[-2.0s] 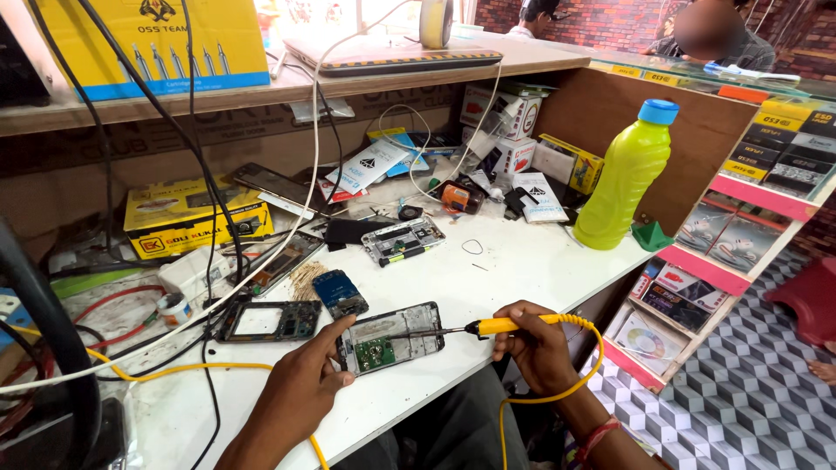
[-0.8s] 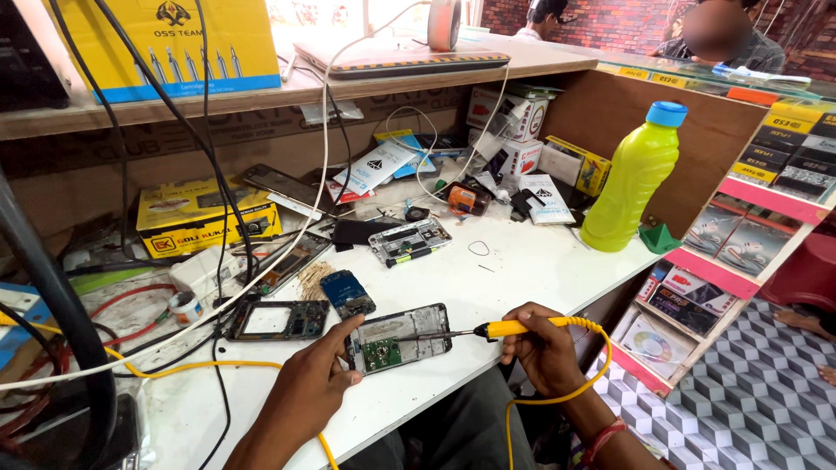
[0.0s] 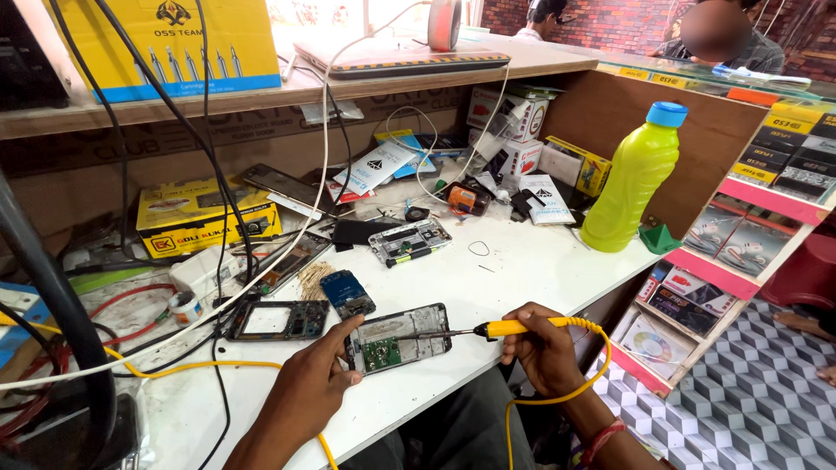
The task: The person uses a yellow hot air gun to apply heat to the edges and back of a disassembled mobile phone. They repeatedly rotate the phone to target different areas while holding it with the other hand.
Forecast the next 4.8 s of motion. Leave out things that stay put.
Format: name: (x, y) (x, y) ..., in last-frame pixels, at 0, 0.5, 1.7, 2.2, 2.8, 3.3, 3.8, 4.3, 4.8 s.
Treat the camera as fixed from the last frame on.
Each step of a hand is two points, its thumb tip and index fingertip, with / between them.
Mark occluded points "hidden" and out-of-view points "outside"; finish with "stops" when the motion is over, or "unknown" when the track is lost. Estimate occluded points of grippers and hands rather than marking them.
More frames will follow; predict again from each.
right hand: (526, 313)/(508, 321) (526, 312)/(507, 320) (518, 316)/(505, 325) (519, 318)/(507, 327) (511, 319)/(500, 327) (506, 319)/(492, 324) stops

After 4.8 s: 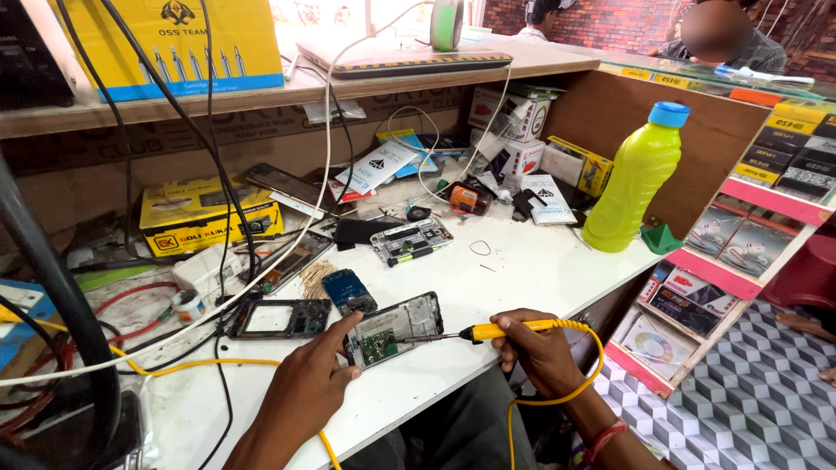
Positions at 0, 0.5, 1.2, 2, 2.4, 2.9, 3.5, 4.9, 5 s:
disassembled phone with green circuit board: (393, 330) (392, 330) (396, 331) (388, 328) (386, 327) (377, 325) (375, 322) (368, 328) (368, 329)
yellow soldering iron (heat tool): (495, 330) (503, 328) (513, 324) (523, 318) (514, 325) (501, 333) (488, 336) stops
left hand: (358, 373)/(358, 311) (357, 373)/(357, 311) (361, 374)/(356, 312) (355, 372)/(344, 305) (354, 372)/(349, 311) (344, 369)/(344, 315) (343, 366)/(343, 308) (338, 370)/(333, 308) (339, 370)/(335, 307)

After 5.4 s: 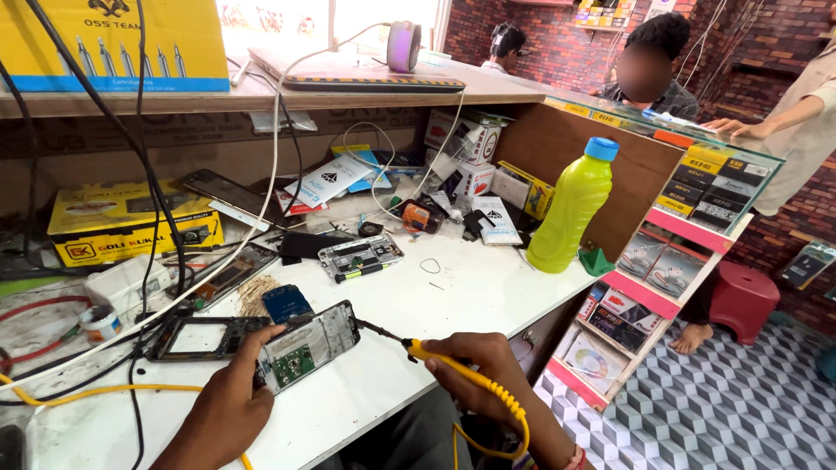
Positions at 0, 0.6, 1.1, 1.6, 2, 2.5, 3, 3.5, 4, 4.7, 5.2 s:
yellow soldering iron (heat tool): (432, 355) (429, 358) (437, 345) (430, 354) (451, 356) (439, 362) (428, 373) (440, 347) (448, 336) stops
right hand: (430, 362)/(425, 347) (426, 370)/(422, 351) (433, 350)/(428, 338) (426, 360)/(427, 348) (448, 352)/(447, 345) (438, 360)/(437, 351) (422, 374)/(425, 364) (442, 341)/(436, 343) (452, 324)/(442, 332) (461, 318)/(451, 328) (462, 318)/(452, 328)

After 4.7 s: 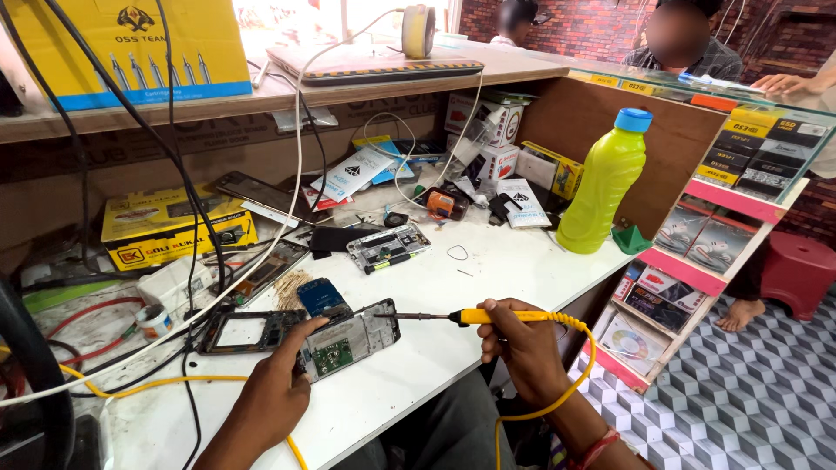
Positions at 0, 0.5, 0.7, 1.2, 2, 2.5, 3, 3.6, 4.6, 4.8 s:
yellow soldering iron (heat tool): (482, 316) (484, 318) (481, 320) (481, 323) (448, 366) (459, 342) (463, 337) (466, 333) (465, 336) (462, 340)
right hand: (491, 303)/(481, 313) (492, 302)/(483, 314) (488, 307)/(478, 315) (486, 315)/(476, 319) (440, 376)/(438, 362) (458, 349)/(451, 338) (467, 331)/(459, 333) (471, 324)/(466, 336) (472, 325)/(469, 344) (465, 330)/(464, 348)

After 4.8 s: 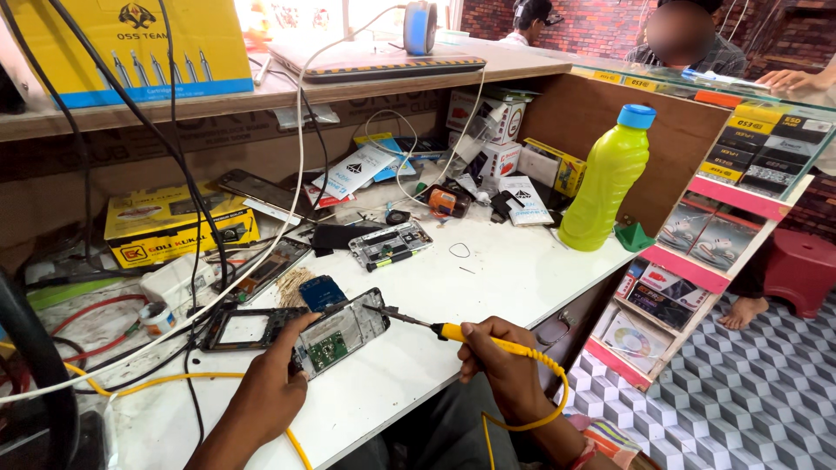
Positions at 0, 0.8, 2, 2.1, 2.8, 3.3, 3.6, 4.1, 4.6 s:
yellow soldering iron (heat tool): (464, 336) (460, 341) (430, 384) (426, 384) (404, 404) stops
left hand: (307, 374)/(315, 313) (305, 375)/(313, 311) (324, 372)/(327, 310) (324, 373)/(325, 305) (328, 379)/(321, 310) stops
right hand: (467, 326)/(466, 343) (462, 341)/(456, 337) (425, 387)/(427, 376) (425, 393)/(424, 379) (401, 420)/(402, 399) (399, 423)/(399, 405) (399, 427)/(399, 409) stops

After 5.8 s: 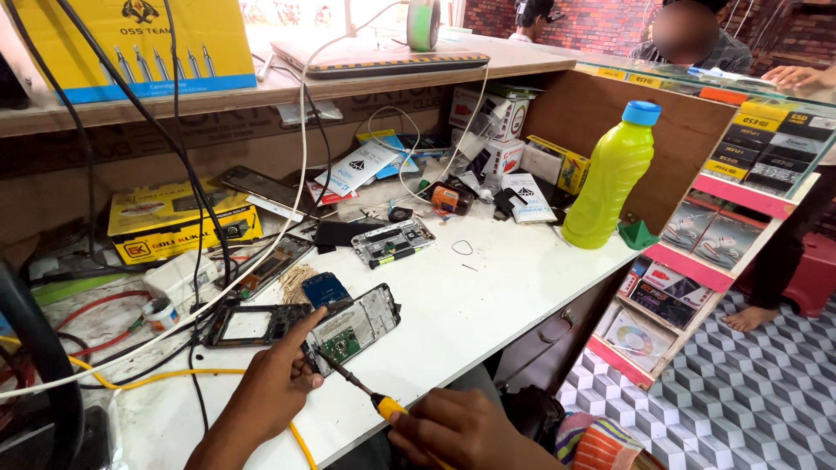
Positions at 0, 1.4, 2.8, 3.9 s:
yellow soldering iron (heat tool): (396, 414) (403, 406) (409, 394) (482, 311)
left hand: (323, 381)/(321, 307) (322, 380)/(325, 313) (323, 382)/(327, 315) (307, 361)/(305, 301)
right hand: (394, 437)/(394, 421) (397, 422)/(402, 403) (400, 405)/(409, 394) (488, 315)/(480, 304)

